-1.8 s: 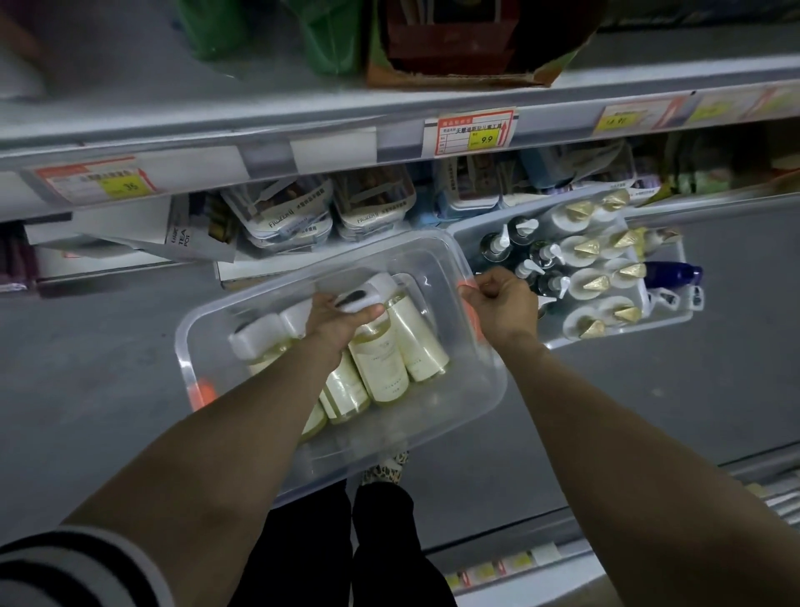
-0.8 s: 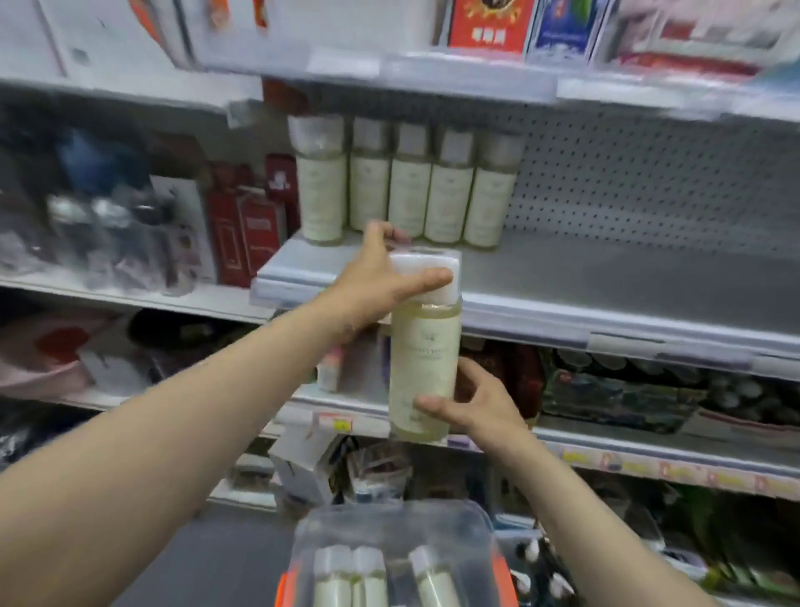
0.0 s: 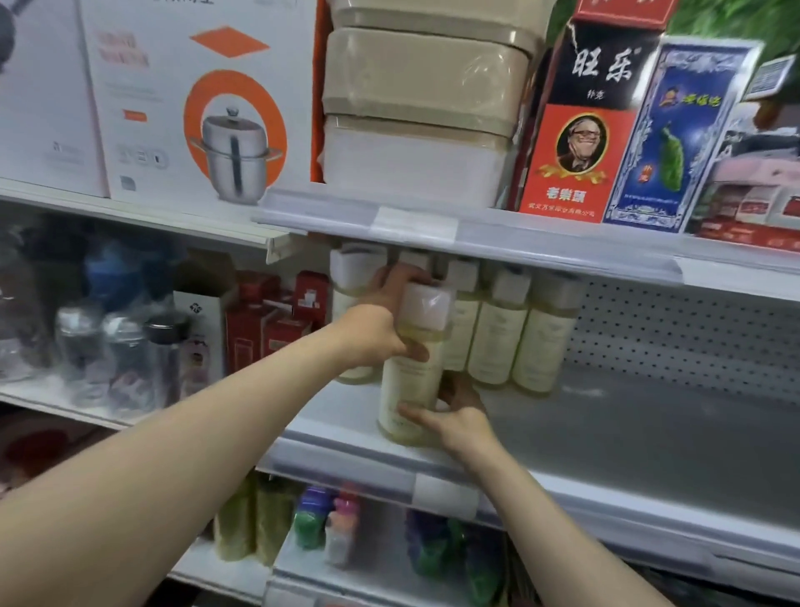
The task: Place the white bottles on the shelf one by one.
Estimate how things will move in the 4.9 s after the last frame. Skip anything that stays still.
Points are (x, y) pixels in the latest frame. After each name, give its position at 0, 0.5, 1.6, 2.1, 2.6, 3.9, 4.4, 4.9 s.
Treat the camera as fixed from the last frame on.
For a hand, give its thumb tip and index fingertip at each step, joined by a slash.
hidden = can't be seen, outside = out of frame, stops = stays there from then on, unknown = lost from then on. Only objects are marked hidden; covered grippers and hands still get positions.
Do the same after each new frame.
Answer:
pale yellow bottle with white cap: (415, 364) (402, 329) (406, 344) stops
left hand: (428, 357)/(425, 277) (408, 320)/(412, 249) (470, 588)/(466, 503) outside outside outside outside outside
right hand: (398, 408)/(425, 371) (386, 361)/(414, 341) outside/(550, 530) outside outside outside outside outside

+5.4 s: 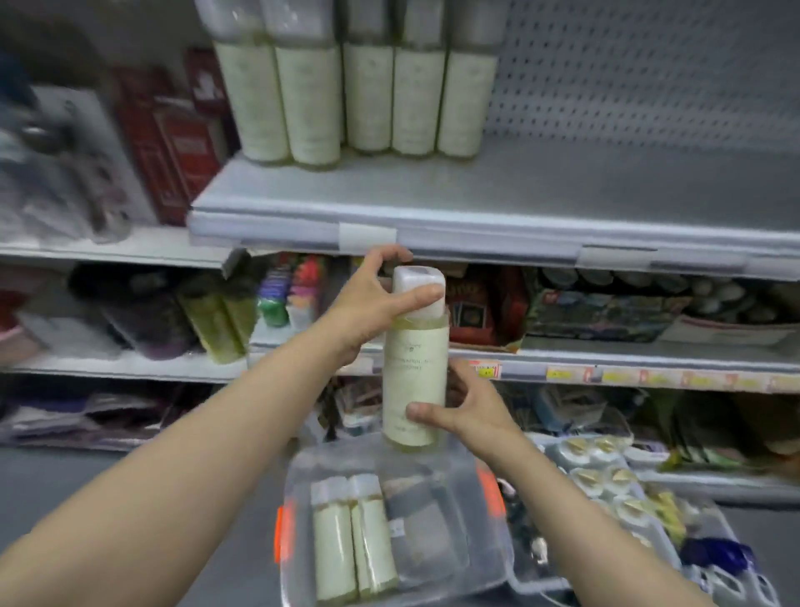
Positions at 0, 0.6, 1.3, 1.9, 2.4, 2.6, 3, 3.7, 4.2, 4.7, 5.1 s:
pale yellow bottle with white cap: (416, 357) (367, 81) (358, 97) stops
pale yellow bottle with white cap: (332, 539) (332, 539) (332, 539) (332, 539) (332, 539) (332, 539) (332, 539) (339, 529) (349, 534) (356, 517) (383, 473)
left hand: (441, 294)/(415, 262) (384, 51)/outside (365, 76)/outside (354, 125)/(335, 27) (349, 313)/(342, 253) (357, 386)/(342, 333) (366, 464)/(346, 427) (360, 478)/(321, 485) (371, 482)/(340, 489) (372, 486)/(357, 480) (389, 453)/(380, 432)
right hand: (407, 414)/(425, 364) (361, 155)/(400, 99) (350, 139)/(378, 108) (381, 169)/(417, 140) (419, 305)/(434, 253) (416, 382)/(430, 338) (421, 448)/(436, 426) (442, 472)/(474, 426) (443, 480)/(475, 428) (444, 480)/(474, 426) (437, 470)/(460, 430)

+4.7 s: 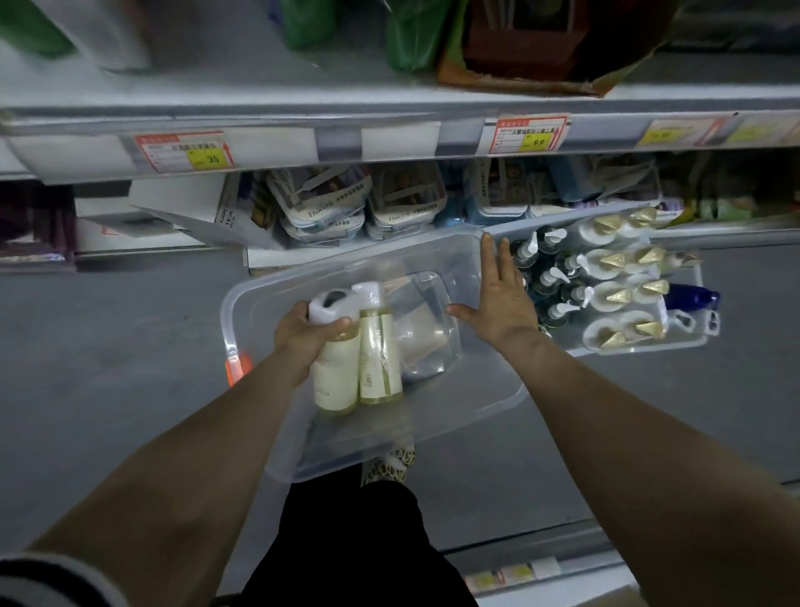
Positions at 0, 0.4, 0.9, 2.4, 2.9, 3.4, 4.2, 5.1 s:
pale yellow bottle with white cap: (335, 353) (367, 337) hidden hidden hidden hidden hidden hidden
pale yellow bottle with white cap: (378, 344) (378, 344) (378, 344) (378, 344) (378, 344) (378, 344) (378, 344) (358, 350)
left hand: (350, 320)/(328, 310) (374, 310)/(352, 270) unknown
right hand: (447, 307)/(492, 233) (443, 311)/(475, 245) (417, 421)/(431, 187) unknown

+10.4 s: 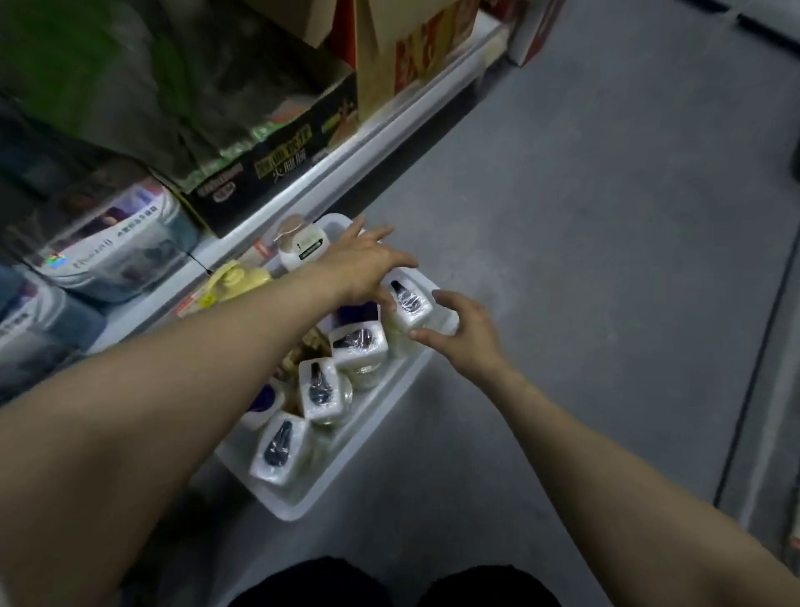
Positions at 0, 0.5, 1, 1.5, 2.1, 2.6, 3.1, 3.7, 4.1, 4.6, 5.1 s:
pale yellow bottle with white cap: (405, 309) (407, 312) (448, 237) hidden hidden hidden hidden hidden hidden hidden hidden
left hand: (396, 306)/(415, 260) (397, 309)/(412, 276) (455, 220)/(450, 156) unknown
right hand: (411, 336)/(433, 298) (393, 328)/(412, 299) (459, 221)/(467, 195) unknown

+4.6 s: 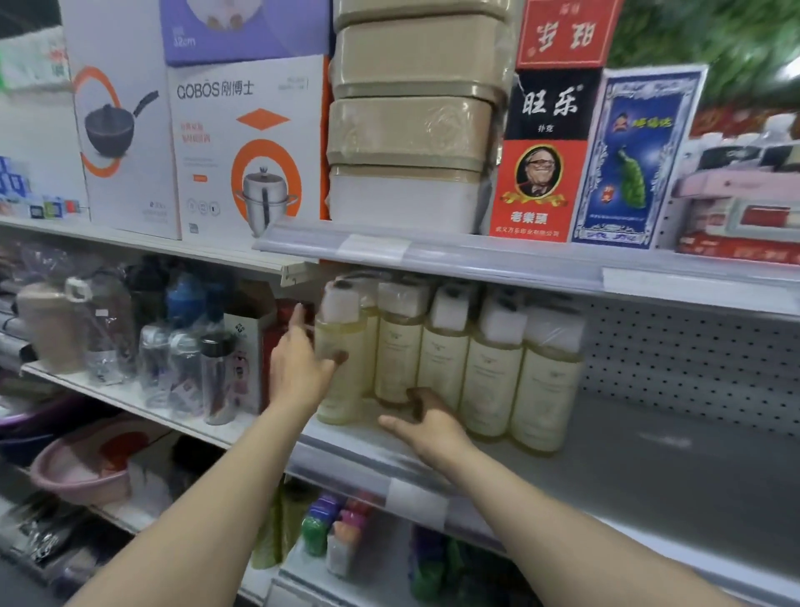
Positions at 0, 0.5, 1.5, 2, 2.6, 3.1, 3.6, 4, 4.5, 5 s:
left hand: (344, 356)/(302, 305) outside/(711, 530) unknown
right hand: (378, 413)/(405, 386) outside unknown

